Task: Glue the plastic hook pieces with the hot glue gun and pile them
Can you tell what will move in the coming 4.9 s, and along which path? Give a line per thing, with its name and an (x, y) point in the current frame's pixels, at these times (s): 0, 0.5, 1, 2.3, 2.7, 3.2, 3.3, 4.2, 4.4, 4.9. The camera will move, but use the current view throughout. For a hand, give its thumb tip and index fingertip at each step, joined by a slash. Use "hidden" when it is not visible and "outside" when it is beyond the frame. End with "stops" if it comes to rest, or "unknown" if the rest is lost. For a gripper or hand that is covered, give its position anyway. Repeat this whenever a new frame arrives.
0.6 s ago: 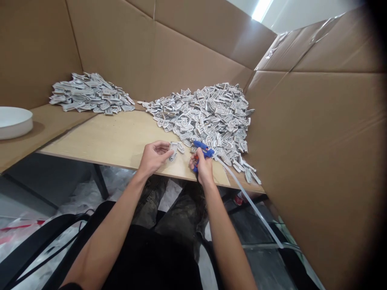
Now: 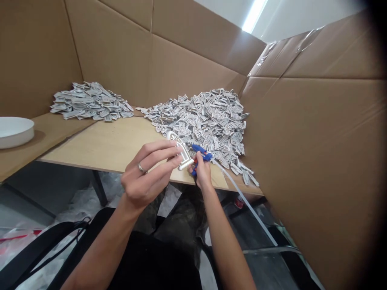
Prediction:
blue hot glue gun: (201, 152) (202, 152) (199, 152) (213, 146) (214, 147) (215, 150) (212, 151) (212, 150) (220, 149) (226, 148)
white arched plastic hook piece: (180, 151) (186, 159) (162, 145) (177, 157) (185, 164) (185, 165) (184, 165) (187, 170) (190, 171) (192, 172)
left hand: (181, 165)/(188, 162) (183, 176)/(195, 174) (168, 145)/(161, 141) (181, 155)/(174, 153) (191, 163)/(183, 159) (193, 164)/(185, 160) (193, 163)/(185, 161) (193, 166)/(186, 162) (196, 169)/(189, 162) (198, 171)/(191, 163)

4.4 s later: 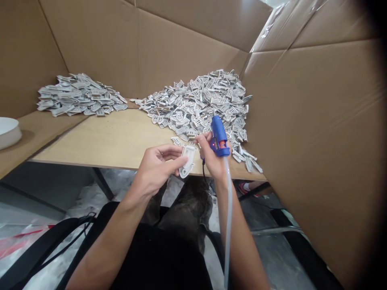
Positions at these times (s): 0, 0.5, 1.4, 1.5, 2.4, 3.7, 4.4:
blue hot glue gun: (220, 135) (226, 134) (225, 133) (226, 133) (232, 134) (231, 134) (227, 134)
right hand: (198, 134)/(206, 142) (207, 132)/(212, 135) (208, 136)/(211, 131) (208, 136)/(211, 131) (215, 124)/(216, 138) (215, 126)/(216, 142) (209, 131)/(207, 136)

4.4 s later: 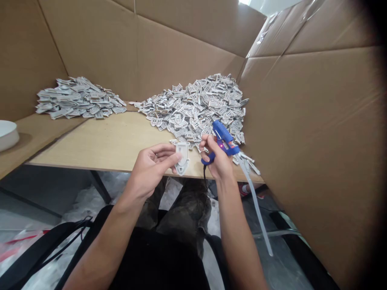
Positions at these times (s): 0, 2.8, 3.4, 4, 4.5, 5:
blue hot glue gun: (224, 138) hidden (203, 147) (197, 146) (199, 146) (203, 140)
left hand: (188, 157)/(179, 151) (184, 195)/(182, 192) (173, 148)/(177, 145) (177, 141)/(173, 144) (183, 148)/(177, 148) (182, 148)/(176, 146)

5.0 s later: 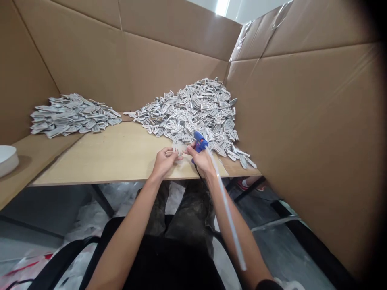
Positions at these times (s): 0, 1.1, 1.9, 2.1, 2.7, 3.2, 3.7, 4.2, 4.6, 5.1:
blue hot glue gun: (200, 142) (193, 143) (191, 143) (192, 143) (189, 145) (190, 146) (191, 149) (187, 151) stops
white arched plastic hook piece: (179, 148) (178, 149) (179, 151) (179, 150) (179, 152) (172, 147) (170, 149) stops
left hand: (182, 151)/(176, 151) (186, 154)/(182, 152) (185, 152)/(184, 153) (186, 154)/(183, 151) (185, 155)/(182, 153) (176, 145)/(172, 150) (174, 143)/(171, 146) (176, 152)/(172, 147) stops
right hand: (186, 145)/(192, 146) (179, 148)/(185, 149) (180, 149)/(186, 147) (181, 149)/(186, 146) (179, 154)/(185, 149) (184, 149)/(183, 154) (189, 150)/(186, 161) (184, 152)/(184, 164) (183, 152)/(186, 166) (182, 153)/(188, 167)

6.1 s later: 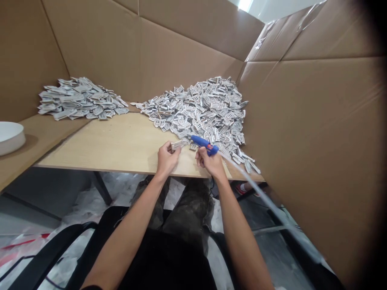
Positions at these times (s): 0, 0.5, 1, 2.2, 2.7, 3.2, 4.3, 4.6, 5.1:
blue hot glue gun: (204, 144) (202, 149) (201, 149) (205, 142) (213, 140) (216, 142) (212, 147) (217, 144) (224, 144)
right hand: (199, 145)/(198, 157) (199, 150)/(198, 163) (196, 150)/(198, 164) (196, 147)/(202, 153) (207, 140)/(204, 152) (209, 140)/(207, 153) (202, 154)/(205, 153) (204, 149)/(208, 151) (212, 148)/(215, 148)

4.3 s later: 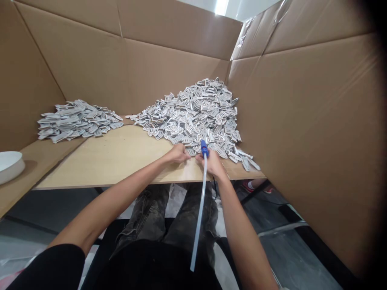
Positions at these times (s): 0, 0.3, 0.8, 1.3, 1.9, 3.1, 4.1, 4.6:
blue hot glue gun: (204, 149) (209, 146) (215, 145) (205, 146) (190, 152) (190, 153) (185, 151) (196, 152)
white arched plastic hook piece: (190, 152) (195, 152) (188, 152) (191, 153) (183, 160) (175, 153) (172, 151) (177, 154)
left hand: (192, 157)/(187, 155) (199, 147)/(193, 153) (186, 157)/(185, 151) (199, 160)/(196, 158) (192, 163)/(190, 161) (180, 155)/(177, 152) (180, 154)/(173, 152) (178, 150)/(176, 156)
right hand: (196, 157)/(199, 157) (196, 153)/(201, 154) (204, 151)/(207, 150) (197, 150)/(198, 150) (186, 158)/(190, 161) (186, 154)/(189, 167) (177, 155)/(184, 156) (194, 152)/(196, 165)

